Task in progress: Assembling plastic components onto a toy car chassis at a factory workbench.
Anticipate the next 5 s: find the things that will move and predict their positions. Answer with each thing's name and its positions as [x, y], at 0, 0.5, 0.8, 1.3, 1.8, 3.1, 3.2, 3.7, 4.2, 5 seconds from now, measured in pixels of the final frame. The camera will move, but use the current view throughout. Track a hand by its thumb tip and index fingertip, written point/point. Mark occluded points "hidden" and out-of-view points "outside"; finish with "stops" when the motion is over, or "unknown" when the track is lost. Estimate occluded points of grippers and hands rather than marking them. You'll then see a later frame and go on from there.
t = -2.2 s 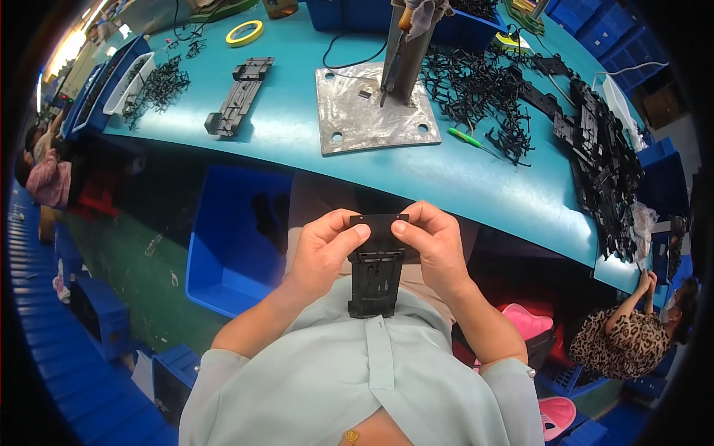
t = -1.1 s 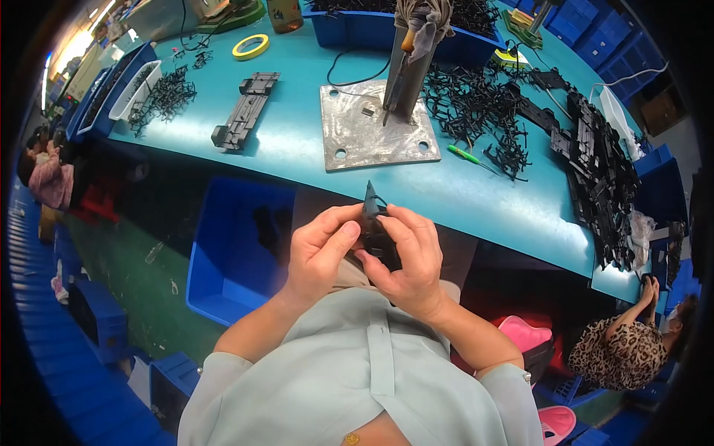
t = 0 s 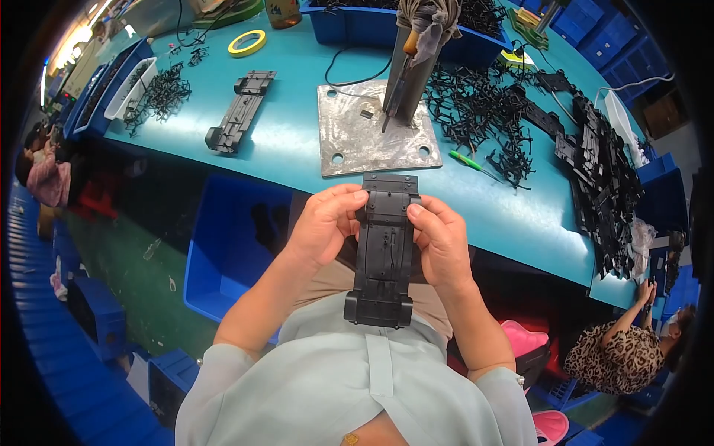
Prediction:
black plastic toy car chassis: [384, 250] [380, 216] [380, 209] [380, 205] [380, 206] [380, 203] [379, 202] [383, 207] [379, 204] [375, 203]
left hand: [359, 191]/[369, 192] [363, 146]/[371, 154] [366, 137]/[368, 145] [364, 132]/[376, 140] [365, 130]/[377, 137] [363, 130]/[372, 136] [364, 130]/[374, 136] [366, 136]/[371, 143] [364, 131]/[369, 138] [344, 140]/[356, 145]
right hand: [412, 207]/[401, 199] [417, 168]/[408, 168] [420, 160]/[411, 160] [421, 154]/[411, 157] [422, 152]/[412, 156] [425, 145]/[413, 154] [425, 145]/[412, 154] [425, 152]/[412, 159] [427, 146]/[412, 155] [411, 151]/[396, 155]

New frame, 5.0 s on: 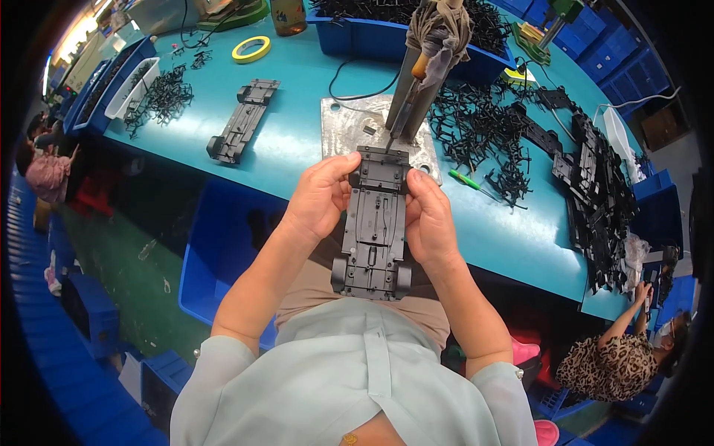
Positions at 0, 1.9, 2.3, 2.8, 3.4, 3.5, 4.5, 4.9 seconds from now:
black plastic toy car chassis: [376, 221] [376, 217] [377, 217] [377, 216] [377, 218] [377, 218] [357, 261] [367, 279]
left hand: [347, 156]/[359, 161] [340, 149]/[349, 151] [341, 148]/[350, 151] [342, 147]/[351, 151] [342, 149]/[352, 152] [341, 149]/[352, 152] [346, 214]/[348, 219] [361, 232]/[358, 241]
right hand: [414, 170]/[398, 173] [407, 157]/[395, 172] [408, 158]/[397, 174] [408, 158]/[393, 171] [408, 158]/[394, 173] [408, 157]/[394, 172] [380, 224]/[373, 221] [392, 237]/[389, 245]

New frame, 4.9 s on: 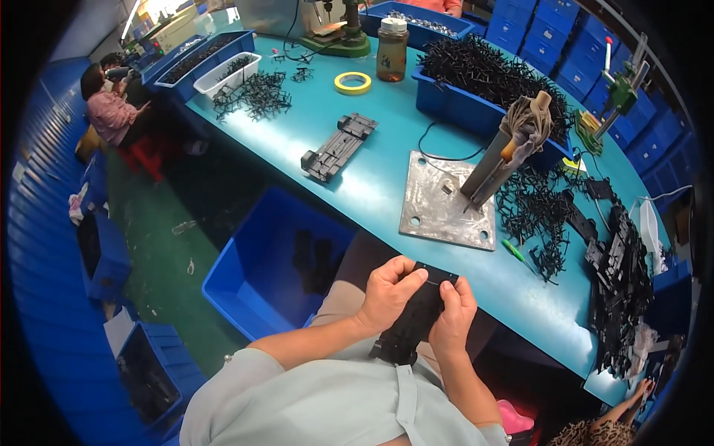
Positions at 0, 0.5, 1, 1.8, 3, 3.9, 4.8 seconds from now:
black plastic toy car chassis: [415, 313] [362, 187] [336, 139] [347, 141] stops
black plastic toy car chassis: [579, 219] [579, 219] [579, 219] [579, 197] [503, 282] [448, 295] [446, 293]
small black plastic axle piece: hidden hidden hidden hidden hidden [542, 245] [513, 283]
left hand: [421, 272]/[416, 279] [367, 133]/[371, 140] [351, 111]/[347, 109] [352, 216]/[350, 210] [456, 305]/[463, 300] [425, 313]/[432, 304] [419, 309]/[428, 303]
right hand: [445, 282]/[441, 288] [478, 267]/[471, 258] [579, 253]/[579, 255] [574, 212]/[579, 206] [524, 268]/[518, 269] [542, 242]/[544, 238] [531, 279]/[528, 274]

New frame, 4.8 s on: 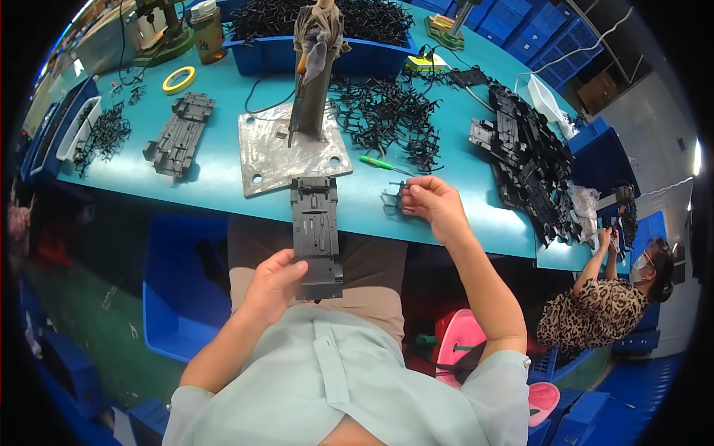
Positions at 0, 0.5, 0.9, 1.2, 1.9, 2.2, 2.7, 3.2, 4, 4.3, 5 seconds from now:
black plastic toy car chassis: [317, 237] [317, 240] [320, 237] [321, 238] [293, 247] [284, 247] [282, 253] [280, 253] [272, 251] stops
small black plastic axle piece: [396, 197] [392, 211] [322, 274] [319, 277] [306, 289] [302, 290] [301, 295] [301, 297] [292, 295] [291, 298] [288, 288]
left hand: [302, 265]/[311, 255] [303, 262]/[310, 257] [307, 261]/[313, 258] [308, 264]/[314, 260] [292, 275]/[291, 275] [287, 282]/[285, 279] [287, 290]/[285, 285] [288, 294]/[283, 291] [277, 290]/[272, 287] [277, 293]/[271, 288] [270, 281]/[270, 274]
right hand: [414, 186]/[409, 183] [406, 212]/[397, 206] [344, 275]/[333, 266] [339, 277]/[328, 268] [323, 282]/[323, 266] [319, 275]/[318, 279] [312, 278]/[318, 286] [309, 282]/[318, 288] [304, 281]/[309, 285] [300, 281]/[305, 287] [298, 274]/[301, 278]

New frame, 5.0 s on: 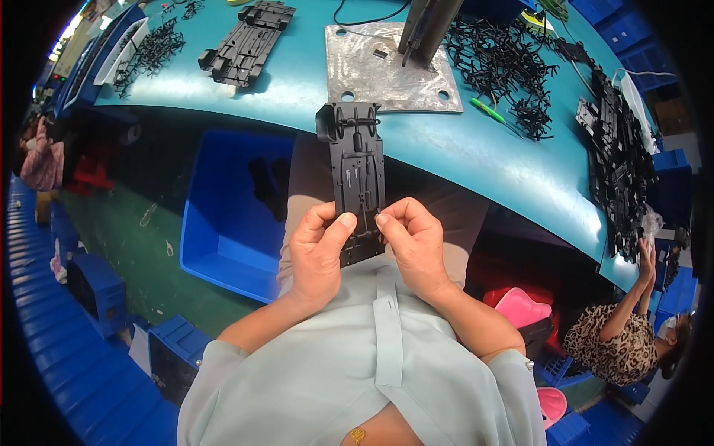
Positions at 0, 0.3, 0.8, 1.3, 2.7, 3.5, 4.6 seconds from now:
black plastic toy car chassis: [357, 182] [350, 182] [345, 178] [346, 181] [439, 154] [429, 92] [427, 85]
left hand: [347, 220]/[348, 212] [344, 229]/[344, 220] [343, 230]/[340, 220] [343, 237]/[338, 227] [378, 136]/[391, 145] [370, 65]/[384, 84] [366, 54]/[384, 66]
right hand: [380, 216]/[383, 222] [376, 219]/[379, 226] [375, 217]/[377, 224] [368, 219]/[375, 230] [434, 172]/[426, 185] [427, 102]/[405, 98] [426, 94]/[404, 95]

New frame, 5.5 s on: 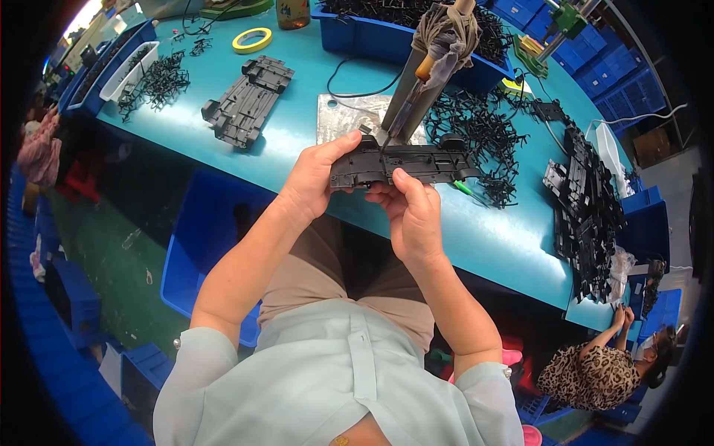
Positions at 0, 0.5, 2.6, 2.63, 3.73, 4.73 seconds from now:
black plastic toy car chassis: [403, 163] [401, 163] [371, 149] [373, 148] [391, 185] [396, 171]
left hand: [355, 130]/[364, 149] [353, 130]/[364, 149] [319, 116]/[334, 126] [322, 116]/[336, 126] [345, 153]/[355, 166] [352, 137]/[361, 151]
right hand: [401, 170]/[383, 171] [400, 170]/[382, 172] [367, 155]/[349, 152] [370, 154]/[351, 151] [393, 195]/[379, 195] [401, 182]/[384, 179]

